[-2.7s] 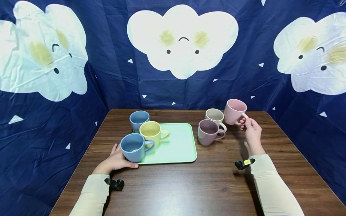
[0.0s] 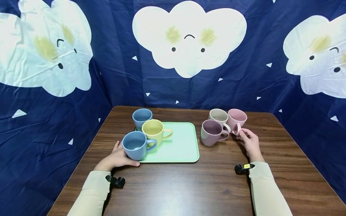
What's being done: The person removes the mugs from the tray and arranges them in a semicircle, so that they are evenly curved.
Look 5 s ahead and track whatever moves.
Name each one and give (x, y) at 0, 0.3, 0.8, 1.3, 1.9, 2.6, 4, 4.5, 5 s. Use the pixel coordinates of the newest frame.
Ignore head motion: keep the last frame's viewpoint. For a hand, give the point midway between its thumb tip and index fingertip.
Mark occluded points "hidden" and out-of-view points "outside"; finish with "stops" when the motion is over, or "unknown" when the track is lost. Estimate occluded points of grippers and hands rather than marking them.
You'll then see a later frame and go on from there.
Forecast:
right hand: (235, 130) (233, 130) (231, 130) (242, 122) (216, 113) (174, 121) (164, 136) (161, 142) (161, 143)

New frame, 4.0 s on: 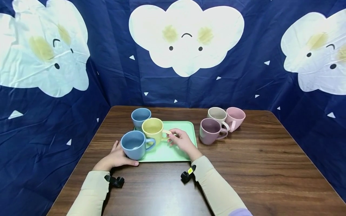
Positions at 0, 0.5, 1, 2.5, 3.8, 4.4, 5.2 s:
yellow mug: (153, 131) (155, 130) (155, 130) (159, 128) (180, 111) (193, 105) (224, 102)
right hand: (163, 135) (160, 142) (159, 142) (163, 141) (179, 126) (193, 120) (224, 115)

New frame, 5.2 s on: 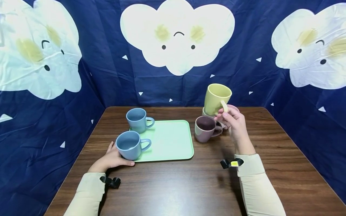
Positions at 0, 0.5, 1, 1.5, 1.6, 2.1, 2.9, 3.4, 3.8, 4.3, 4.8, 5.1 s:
yellow mug: (217, 100) (230, 101) (245, 102) (252, 106) (253, 108) (253, 112) (251, 119) (247, 122) stops
right hand: (217, 112) (231, 115) (243, 115) (252, 118) (252, 119) (253, 122) (250, 129) (248, 131) (246, 132) (253, 128) (254, 123) (254, 122)

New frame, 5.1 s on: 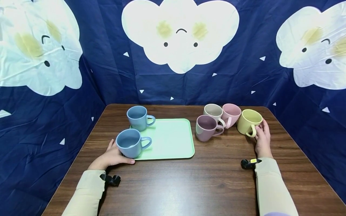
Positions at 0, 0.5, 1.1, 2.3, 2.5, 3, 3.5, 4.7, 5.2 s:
right hand: (256, 122) (255, 121) (254, 121) (244, 133) (241, 132) (235, 130) (233, 129) (229, 120) (196, 117)

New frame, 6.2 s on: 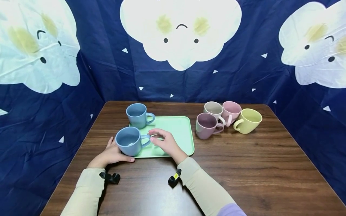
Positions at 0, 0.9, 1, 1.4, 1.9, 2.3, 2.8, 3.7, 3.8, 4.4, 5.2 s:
blue mug: (129, 142) (130, 141) (130, 141) (137, 141) (149, 140) (158, 141) (168, 140) (188, 140) (191, 140) (205, 141) (216, 142)
right hand: (145, 135) (140, 138) (141, 138) (147, 138) (158, 138) (168, 139) (177, 138) (198, 138) (201, 139) (216, 140) (227, 142)

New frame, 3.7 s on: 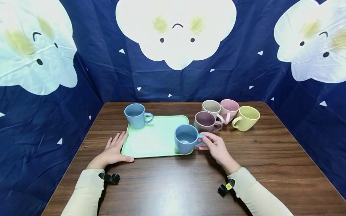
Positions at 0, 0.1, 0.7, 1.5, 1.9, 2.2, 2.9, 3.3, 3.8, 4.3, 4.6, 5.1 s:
blue mug: (187, 139) (189, 138) (204, 139) (214, 140) stops
right hand: (197, 137) (199, 137) (214, 138) (225, 139) (225, 140) (225, 140) (225, 140) (228, 135) (219, 113) (181, 102) (167, 102) (152, 109)

